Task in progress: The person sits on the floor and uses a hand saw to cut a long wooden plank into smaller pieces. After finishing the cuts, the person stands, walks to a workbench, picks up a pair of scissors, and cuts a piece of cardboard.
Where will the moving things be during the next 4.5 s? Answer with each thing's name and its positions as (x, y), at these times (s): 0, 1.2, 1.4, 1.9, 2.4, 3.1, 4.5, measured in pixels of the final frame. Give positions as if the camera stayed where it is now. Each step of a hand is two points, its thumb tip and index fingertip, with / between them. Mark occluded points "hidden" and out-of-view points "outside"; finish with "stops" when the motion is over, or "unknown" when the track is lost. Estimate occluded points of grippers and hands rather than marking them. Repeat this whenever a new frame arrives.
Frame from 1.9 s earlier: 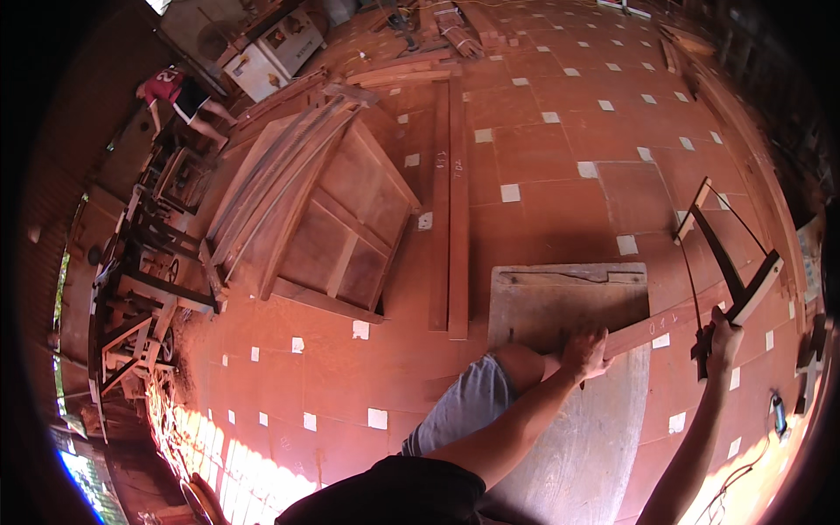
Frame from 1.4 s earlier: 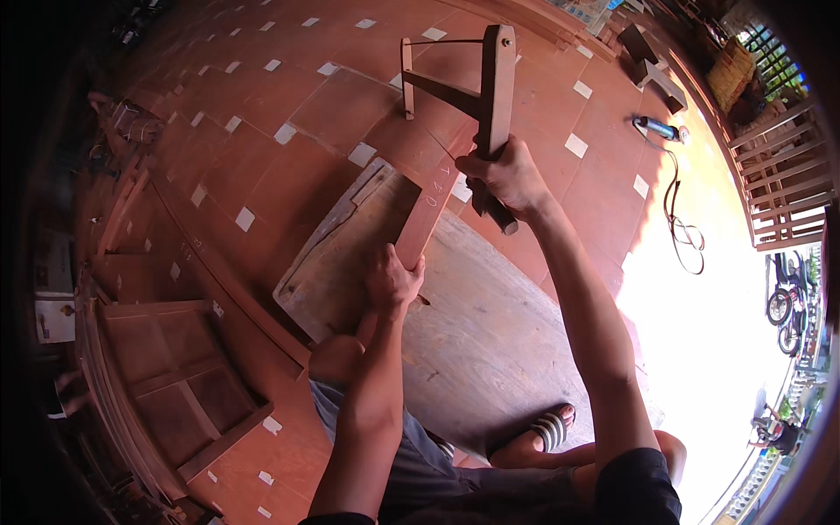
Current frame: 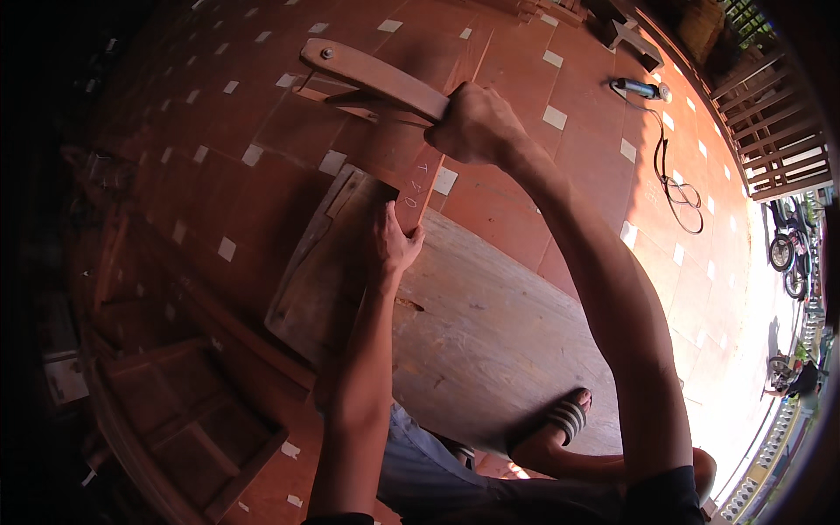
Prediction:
wooden frame saw: (374, 102) (472, 180) (472, 184) (485, 198) (486, 199) (496, 222) (415, 67)
left hand: (419, 226)/(392, 203) (420, 223)/(402, 185) (420, 220)/(402, 184) (419, 222)/(399, 204) (419, 220)/(401, 208) (414, 223)/(398, 210) (426, 249)/(397, 223)
right hand: (436, 132)/(456, 126) (494, 301)/(505, 314) (494, 300)/(502, 315) (499, 323)/(508, 335) (506, 316)/(512, 329) (525, 360)/(526, 377) (466, 73)/(483, 89)

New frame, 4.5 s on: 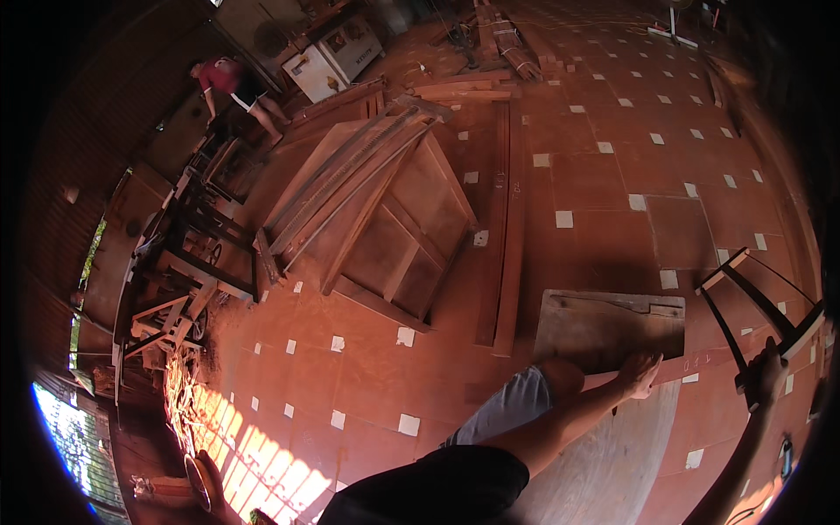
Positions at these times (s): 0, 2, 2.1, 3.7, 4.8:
wooden frame saw: (764, 304) (763, 321) (762, 318) (753, 324) (754, 396)
long wooden plank with chalk marks: (663, 371) (641, 382) (640, 381) (667, 381) (673, 374)
left hand: (646, 387)/(656, 355) (624, 397)/(623, 372) (623, 396)/(622, 371) (638, 402)/(658, 372) (667, 387)/(672, 361)
right hand: (772, 339)/(768, 357) (762, 362)/(757, 377) (761, 361)/(756, 377) (746, 371)/(744, 392) (695, 461)/(681, 473)

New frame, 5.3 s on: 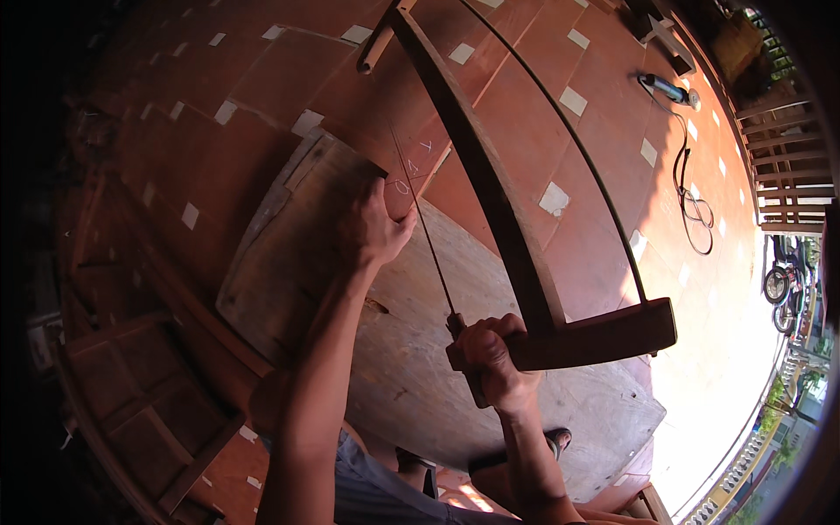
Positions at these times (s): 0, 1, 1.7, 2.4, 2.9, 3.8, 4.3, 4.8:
wooden frame saw: (486, 168) (472, 149) (477, 174) (491, 195) (480, 164) (507, 216) (482, 169) (458, 124)
right hand: (487, 338)/(492, 347) (456, 246)/(453, 266) (462, 275)/(457, 295) (479, 327)/(471, 342) (461, 246)/(456, 267) (508, 392)/(506, 414) (481, 295)/(479, 319) (468, 236)/(474, 269)

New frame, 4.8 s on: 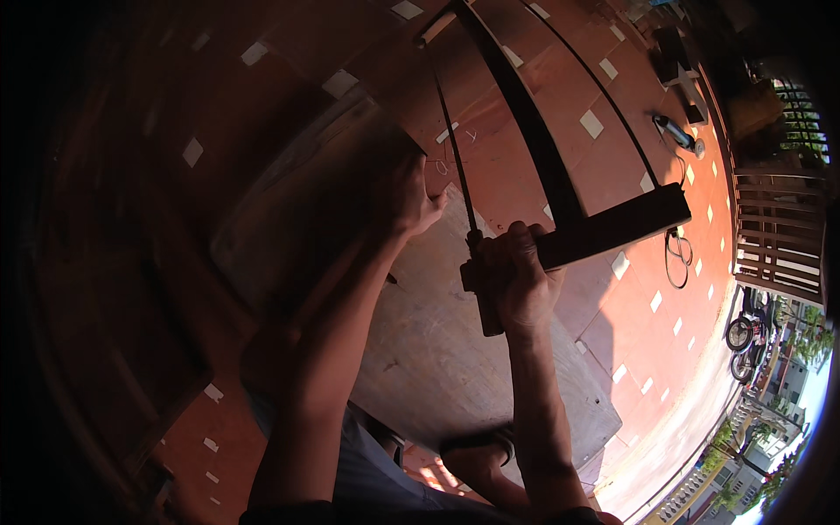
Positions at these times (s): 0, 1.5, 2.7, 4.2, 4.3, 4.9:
wooden frame saw: (532, 125) (686, 319) (673, 332) (657, 299) (657, 297) (655, 304)
long wooden plank with chalk marks: (436, 173) (387, 151) (369, 126) (377, 164) (376, 155) (398, 142)
left hand: (440, 189)/(421, 160) (450, 94)/(404, 101) (343, 109)/(348, 120) (393, 185)/(357, 166) (390, 173)/(355, 157) (411, 162)/(378, 147)
right hand: (518, 221)/(516, 250) (628, 376)/(629, 384) (643, 398)/(638, 410) (638, 400)/(635, 410) (638, 402)/(636, 410) (636, 410)/(636, 415)

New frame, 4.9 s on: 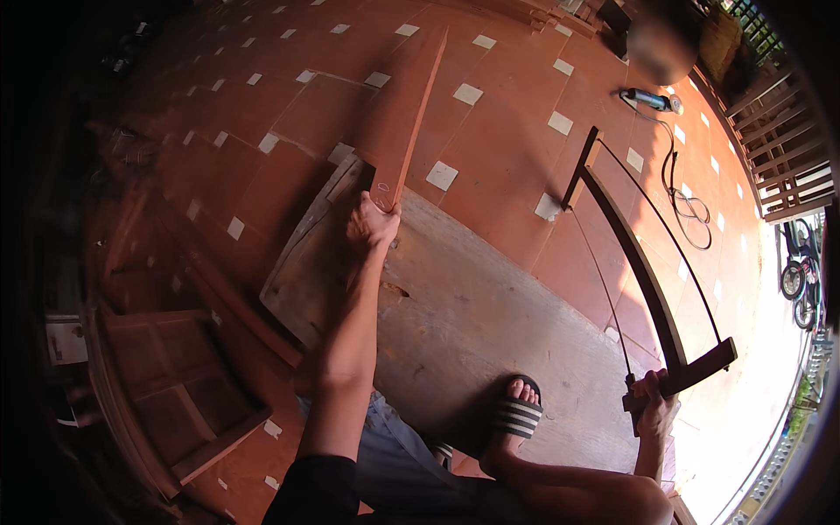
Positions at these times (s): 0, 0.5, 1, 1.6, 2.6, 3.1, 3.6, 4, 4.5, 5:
wooden frame saw: (640, 266) (668, 247) (636, 234) (475, 178) (469, 204) (471, 212) (467, 204) (466, 200) (461, 193) (455, 183)
long wooden plank with chalk marks: (385, 194) (411, 202) (405, 205) stops
left hand: (397, 207)/(371, 202) (422, 214)/(397, 205) (415, 217)/(391, 205) (417, 220)/(395, 195) (414, 225)/(394, 187) (415, 225)/(389, 188) (414, 224)/(391, 186) (413, 225)/(391, 189) (416, 222)/(393, 184) (417, 223)/(398, 202)
right hand: (649, 375)/(653, 381) (687, 422)/(690, 428) (677, 405)/(680, 411) (493, 305)/(499, 316) (476, 315)/(482, 326) (476, 319)/(482, 330) (466, 305)/(475, 316) (466, 299)/(475, 312) (461, 274)/(457, 294) (452, 245)/(449, 260)

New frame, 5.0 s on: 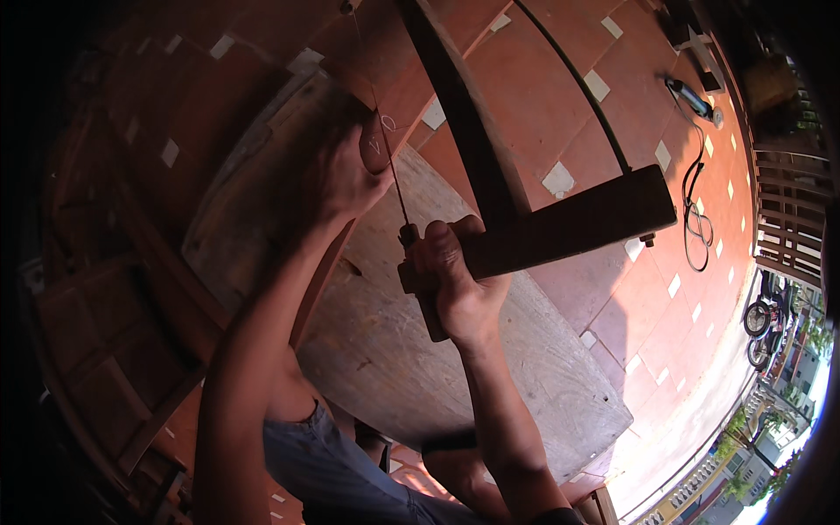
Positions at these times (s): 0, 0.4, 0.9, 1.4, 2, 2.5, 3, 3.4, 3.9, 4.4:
wooden frame saw: (466, 118) (493, 185) (503, 201) (472, 141) (467, 122) (468, 129) (502, 202) (482, 170) (474, 130) (477, 134)
right hand: (441, 226)/(430, 244) (483, 388)/(481, 396) (496, 421)/(489, 433) (445, 272)/(435, 288) (441, 221)/(431, 238) (445, 223)/(434, 245) (475, 368)/(473, 381) (462, 294)/(451, 314) (440, 206)/(437, 230) (471, 286)/(471, 318)

